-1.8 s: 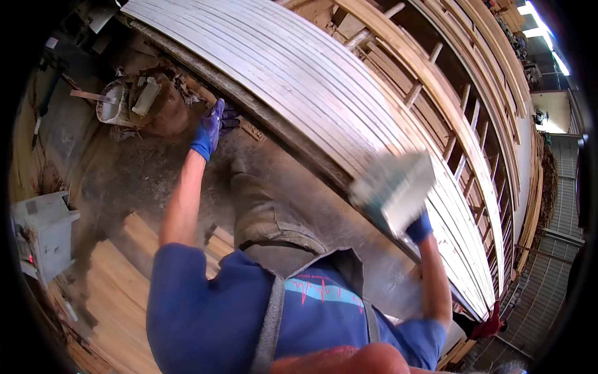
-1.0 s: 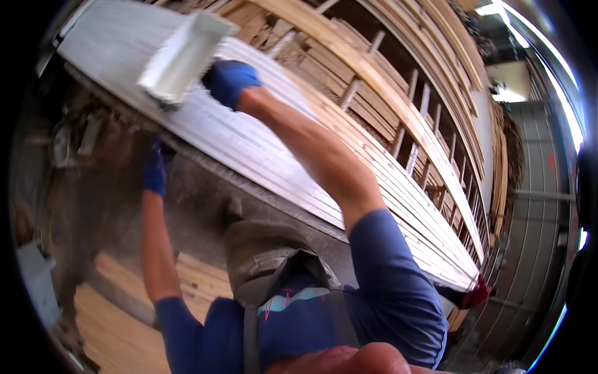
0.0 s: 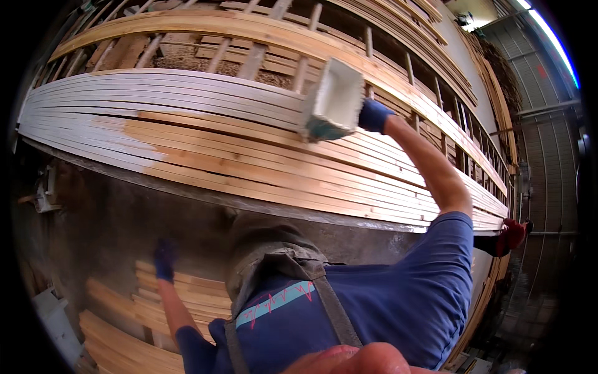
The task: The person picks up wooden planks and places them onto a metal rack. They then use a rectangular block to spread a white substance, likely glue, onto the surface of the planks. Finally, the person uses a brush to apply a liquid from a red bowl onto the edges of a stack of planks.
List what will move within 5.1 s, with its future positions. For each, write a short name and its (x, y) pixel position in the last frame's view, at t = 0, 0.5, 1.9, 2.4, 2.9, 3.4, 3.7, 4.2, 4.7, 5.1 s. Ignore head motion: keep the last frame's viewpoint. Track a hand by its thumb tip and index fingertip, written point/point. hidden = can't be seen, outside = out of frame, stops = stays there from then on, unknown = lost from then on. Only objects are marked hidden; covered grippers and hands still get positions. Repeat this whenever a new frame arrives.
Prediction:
rectangular glue applicator box with roller: (333, 101) (382, 125) (487, 188) (489, 190) (496, 196) (499, 199) (502, 201) (503, 199) (504, 199) (501, 206)
left hand: (164, 244)/(168, 241) (270, 289)/(276, 288) (431, 261)/(431, 260) (446, 249)/(444, 248) (457, 241)/(454, 240) (468, 244)/(467, 244) (469, 250)/(470, 249) (475, 247)/(474, 247) (477, 252)/(477, 252) (475, 247)/(473, 246)
right hand: (350, 117)/(339, 109) (395, 141)/(391, 136) (488, 194)/(486, 192) (491, 194)/(490, 193) (496, 200)/(495, 199) (502, 199)/(501, 199) (503, 204)/(502, 204) (503, 202)/(503, 200) (504, 201)/(504, 199) (501, 206)/(500, 205)

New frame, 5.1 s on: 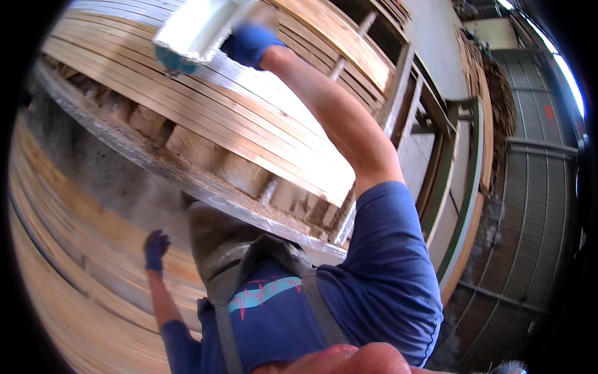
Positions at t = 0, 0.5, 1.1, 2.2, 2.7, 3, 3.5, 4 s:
rectangular glue applicator box with roller: (198, 30) (386, 157) (109, 48) (257, 113) (388, 151) (352, 105) (295, 82) outside
left hand: (154, 232)/(160, 231) (183, 244)/(189, 247) (166, 258)/(174, 257) (162, 221)/(168, 225) (168, 232)/(175, 234) (176, 207)/(180, 211) (161, 245)/(167, 247) (63, 199)/(68, 198)
right hand: (238, 47)/(239, 50) (391, 176)/(387, 165) (144, 48)/(145, 48) (287, 136)/(290, 142) (394, 170)/(390, 161) (355, 129)/(350, 122) (301, 113)/(300, 110) (115, 9)/(124, 6)

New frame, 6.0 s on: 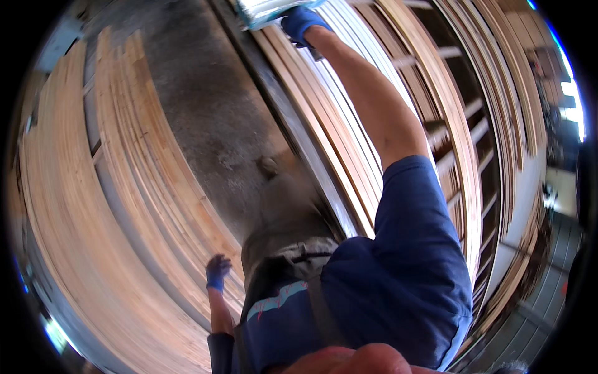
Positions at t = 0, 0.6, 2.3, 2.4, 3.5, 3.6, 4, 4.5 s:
rectangular glue applicator box with roller: (273, 9) (410, 260) (445, 299) (445, 296) (328, 1) outside outside hidden
left hand: (217, 255)/(223, 255) (273, 248)/(272, 247) (298, 313)/(299, 312) (297, 312)/(297, 311) (169, 172)/(174, 175) (156, 132)/(160, 135) (142, 81)/(146, 86) (133, 41)/(137, 46)
right hand: (285, 23)/(285, 25) (404, 274)/(403, 268) (436, 308)/(434, 308) (437, 305)/(436, 305) (333, 20)/(334, 23) outside outside outside

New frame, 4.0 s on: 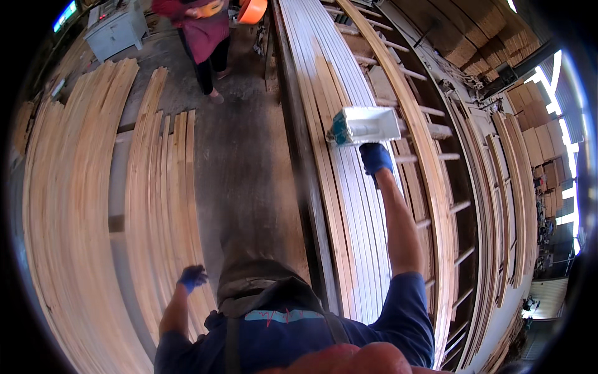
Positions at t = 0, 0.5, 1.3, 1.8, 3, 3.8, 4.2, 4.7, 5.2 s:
rectangular glue applicator box with roller: (365, 126) (317, 20) (342, 247) outside (366, 152) (377, 51) (349, 19) (370, 224) (388, 192)
left hand: (201, 264)/(205, 270) (191, 190)/(194, 197) (245, 162)/(244, 168) (258, 185)/(254, 187) (228, 119)/(227, 126) (213, 105)/(213, 112) (213, 92)/(213, 95) (258, 91)/(254, 98) (253, 106)/(248, 112)
right hand: (362, 148)/(362, 150) (316, 31)/(317, 31) (337, 273)/(338, 274) outside (365, 172)/(364, 175) (373, 58)/(376, 60) (350, 26)/(353, 30) (361, 228)/(365, 230) (377, 208)/(377, 212)

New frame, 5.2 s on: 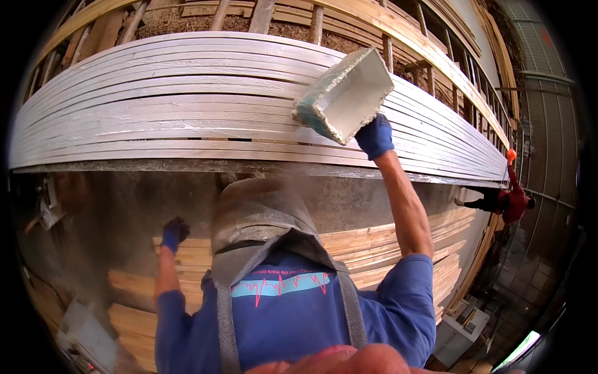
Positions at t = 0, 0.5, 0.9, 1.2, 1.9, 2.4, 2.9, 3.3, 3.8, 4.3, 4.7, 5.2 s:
rectangular glue applicator box with roller: (344, 96) (379, 106) (330, 84) (406, 128) (350, 140) (338, 138) (374, 148) (369, 156) (382, 117) (354, 104) (359, 97) (390, 108)
left hand: (177, 216)/(183, 220) (214, 236)/(220, 237) (219, 235)/(225, 236) (229, 250)/(234, 252) (256, 161)/(246, 156) (267, 156)/(254, 155) (268, 175)/(256, 178) (266, 178)/(255, 179) (262, 178)/(253, 179) (263, 177)/(253, 178) (262, 177)/(252, 177) (280, 172)/(273, 174)
right hand: (362, 125)/(363, 124) (387, 123)/(387, 117) (343, 102)/(347, 100) (412, 141)/(410, 133) (373, 146)/(368, 139) (365, 135)/(357, 124) (394, 148)/(388, 140) (392, 157)/(386, 150) (397, 122)/(394, 114) (372, 110)/(368, 98) (380, 103)/(376, 94) (405, 115)/(400, 108)

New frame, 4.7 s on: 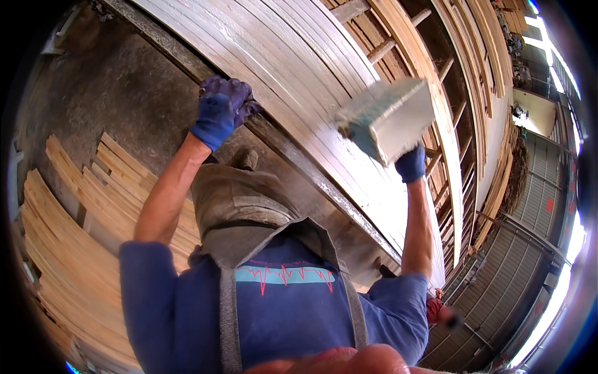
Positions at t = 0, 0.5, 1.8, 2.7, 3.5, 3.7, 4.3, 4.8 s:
rectangular glue applicator box with roller: (387, 121) (403, 151) hidden hidden hidden hidden hidden hidden
left hand: (255, 106)/(247, 96) (271, 120)/(264, 115) (67, 144)/(71, 142) (51, 138)/(56, 139) (60, 70)/(63, 72) (67, 58)/(70, 61) unknown
right hand: (394, 145)/(396, 137) (405, 173)/(405, 164) (84, 29)/(86, 26) (79, 20)/(84, 18) unknown

